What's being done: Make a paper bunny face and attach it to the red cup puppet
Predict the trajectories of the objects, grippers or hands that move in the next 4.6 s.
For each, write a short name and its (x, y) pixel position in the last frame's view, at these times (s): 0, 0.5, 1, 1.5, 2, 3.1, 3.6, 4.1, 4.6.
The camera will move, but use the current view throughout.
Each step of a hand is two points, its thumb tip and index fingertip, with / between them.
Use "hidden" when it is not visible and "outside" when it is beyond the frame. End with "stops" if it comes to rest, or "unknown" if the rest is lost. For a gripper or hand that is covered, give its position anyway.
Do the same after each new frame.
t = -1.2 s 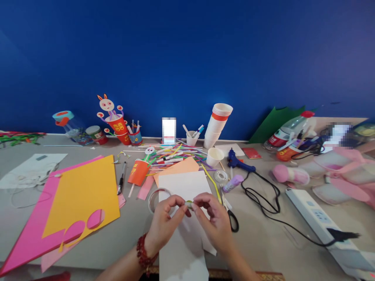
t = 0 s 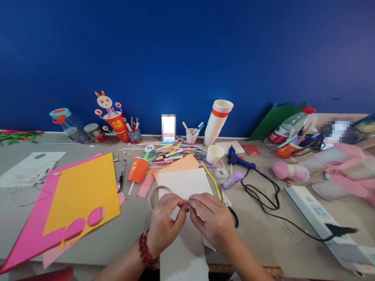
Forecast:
small white and green paper paw cutout: (187, 202) (188, 203) (189, 203) (178, 199) (182, 203) (185, 207) (186, 201) (182, 214) (184, 215)
red cup bunny puppet with green arms: (138, 170) (138, 170) (138, 170) (138, 170) (138, 170) (138, 170) (140, 167) (151, 183) (168, 198)
left hand: (183, 206)/(187, 209) (184, 205)/(187, 211) (184, 205)/(187, 211) (180, 198)/(179, 201) (182, 205)/(182, 209) (181, 206)/(180, 215) (145, 167)/(134, 152) (162, 187)/(131, 167) (172, 202)/(141, 172)
right hand: (193, 206)/(185, 205) (194, 206)/(187, 206) (195, 203)/(189, 204) (205, 194)/(197, 192) (189, 201)/(186, 201) (188, 205)/(191, 207) (188, 198)/(192, 202) (187, 211)/(188, 211) (190, 215)/(191, 213)

